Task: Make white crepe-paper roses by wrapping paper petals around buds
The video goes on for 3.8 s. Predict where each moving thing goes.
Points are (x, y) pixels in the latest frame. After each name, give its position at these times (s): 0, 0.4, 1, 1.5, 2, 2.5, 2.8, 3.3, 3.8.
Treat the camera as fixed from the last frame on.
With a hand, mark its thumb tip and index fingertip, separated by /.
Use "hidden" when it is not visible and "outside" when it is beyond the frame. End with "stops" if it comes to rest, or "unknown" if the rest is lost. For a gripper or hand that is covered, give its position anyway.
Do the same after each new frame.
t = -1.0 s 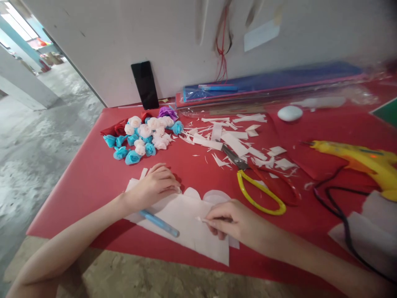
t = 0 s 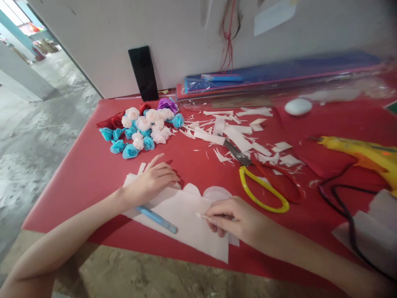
white crepe-paper rose bud: (200, 215) (200, 215) (200, 215) (200, 215) (204, 207) (266, 215) (278, 218) (263, 212) (260, 209)
white crepe-paper petal: (176, 186) (176, 186) (177, 183) (175, 179) (179, 182) (244, 194) (252, 219) (258, 214) (256, 208)
left hand: (174, 183)/(178, 182) (171, 179)/(177, 183) (176, 181)/(179, 178) (170, 171)/(175, 174) (176, 175)/(177, 178) (233, 182)/(255, 189) (255, 213)/(286, 225) (258, 225)/(286, 224) (259, 215)/(278, 221)
right hand: (206, 217)/(216, 234) (206, 218)/(215, 234) (206, 217)/(215, 235) (207, 218)/(216, 235) (212, 212)/(216, 231) (251, 224)/(262, 264) (275, 235)/(286, 272) (280, 235)/(299, 277) (254, 210)/(250, 233)

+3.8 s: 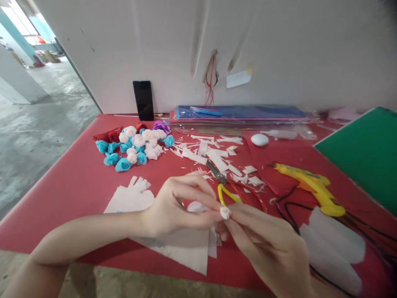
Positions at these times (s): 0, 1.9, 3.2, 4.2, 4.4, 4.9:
white crepe-paper rose bud: (225, 213) (233, 220) (242, 210) (230, 211) (230, 210) (228, 205)
white crepe-paper petal: (225, 215) (234, 222) (239, 211) (235, 209) stops
left hand: (223, 217)/(233, 219) (229, 217)/(234, 219) (224, 201)/(232, 198) (230, 219)/(242, 213) (228, 217)/(241, 214) (227, 213)/(237, 208)

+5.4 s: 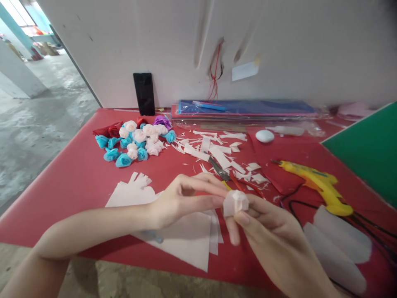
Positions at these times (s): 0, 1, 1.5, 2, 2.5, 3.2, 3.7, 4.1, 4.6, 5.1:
white crepe-paper rose bud: (238, 203) (232, 205) (233, 205) (233, 207) (233, 206) (232, 206) (230, 209) (228, 208) (226, 207) (229, 222)
white crepe-paper petal: (233, 204) (232, 215) (233, 215) (233, 213) (231, 210) (232, 210) (232, 216) (232, 217) (231, 214) (234, 229)
left hand: (223, 202)/(240, 201) (227, 212)/(234, 206) (228, 212)/(236, 208) (225, 205)/(237, 207) (228, 197)/(232, 210) (226, 196)/(231, 217) (228, 219)/(238, 210) (227, 217)/(237, 211) (228, 218)/(234, 210) (230, 232)/(244, 221)
right hand: (230, 209)/(233, 227) (224, 212)/(226, 231) (225, 211)/(226, 225) (227, 215)/(227, 228) (218, 216)/(224, 218) (219, 214)/(222, 219) (229, 217)/(226, 230) (226, 216)/(223, 231) (232, 221)/(221, 216) (233, 238)/(228, 241)

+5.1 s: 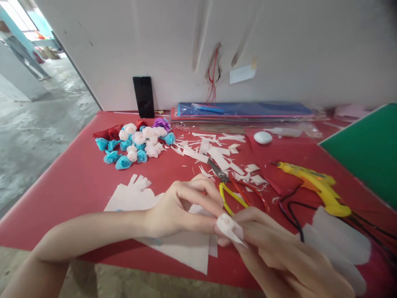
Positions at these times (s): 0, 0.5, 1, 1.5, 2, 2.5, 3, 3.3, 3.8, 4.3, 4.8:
white crepe-paper rose bud: (226, 223) (223, 230) (220, 242) (219, 248) (222, 237) (228, 224) (223, 207) (225, 212) (228, 220) (231, 226) (231, 227)
white crepe-paper petal: (231, 230) (228, 239) (226, 252) (223, 260) (225, 248) (229, 235) (226, 216) (227, 217) (232, 228) (235, 235) hidden
left hand: (227, 234)/(240, 222) (227, 242)/(226, 240) (231, 260)/(213, 245) (237, 261)/(212, 254) (234, 249)/(222, 247) (232, 234)/(242, 224) (228, 219)/(230, 219) (229, 221)/(231, 225) (229, 232)/(238, 221) (233, 236)/(245, 233) (230, 235)/(243, 234)
right hand: (231, 240)/(225, 243) (228, 241)/(226, 237) (227, 242)/(222, 262) (224, 261)/(226, 265) (217, 248)/(224, 258) (221, 239)/(226, 250) (214, 232)/(216, 218) (220, 221)/(217, 216) (232, 228)/(235, 237) (229, 229)/(232, 235) (224, 230)/(225, 234)

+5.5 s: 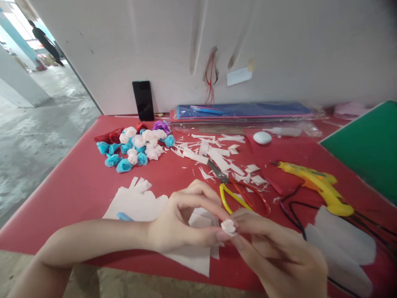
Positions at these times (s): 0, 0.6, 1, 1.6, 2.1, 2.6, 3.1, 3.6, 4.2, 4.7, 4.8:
white crepe-paper rose bud: (229, 227) (228, 224) (232, 240) (227, 239) (222, 243) (217, 245) (220, 239) (223, 232) (221, 236) (231, 201) (228, 196)
left hand: (234, 241)/(238, 231) (230, 235)/(229, 232) (237, 261)/(233, 246) (229, 247)/(232, 246) (221, 242)/(224, 243) (216, 238)/(214, 247) (220, 232)/(221, 243) (220, 235)/(243, 243) (217, 239)/(235, 243) (217, 191)/(233, 194) (218, 196)/(227, 195)
right hand: (229, 233)/(234, 240) (221, 232)/(225, 232) (226, 238)/(228, 237) (224, 232)/(222, 239) (222, 245)/(228, 246) (218, 246)/(226, 251) (219, 239)/(228, 242) (226, 233)/(226, 236) (220, 236)/(221, 243) (227, 207)/(227, 210) (227, 204)/(229, 208)

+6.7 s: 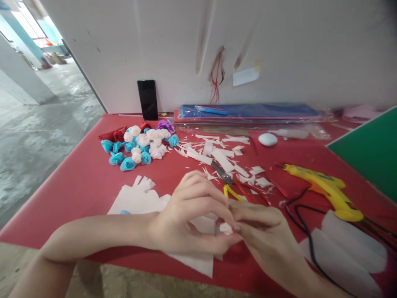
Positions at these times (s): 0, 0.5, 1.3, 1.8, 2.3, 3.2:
white crepe-paper rose bud: (226, 228) (221, 226) (227, 220) (234, 217) (203, 225) (195, 255)
left hand: (248, 234)/(234, 225) (237, 226)/(231, 224) (239, 228)/(234, 218) (235, 224)/(238, 201) (176, 185)/(179, 189) (164, 202)/(169, 194)
right hand: (223, 225)/(225, 234) (225, 218)/(229, 229) (224, 220)/(227, 228) (227, 215)/(228, 220) (203, 226)/(205, 229) (193, 252)/(197, 256)

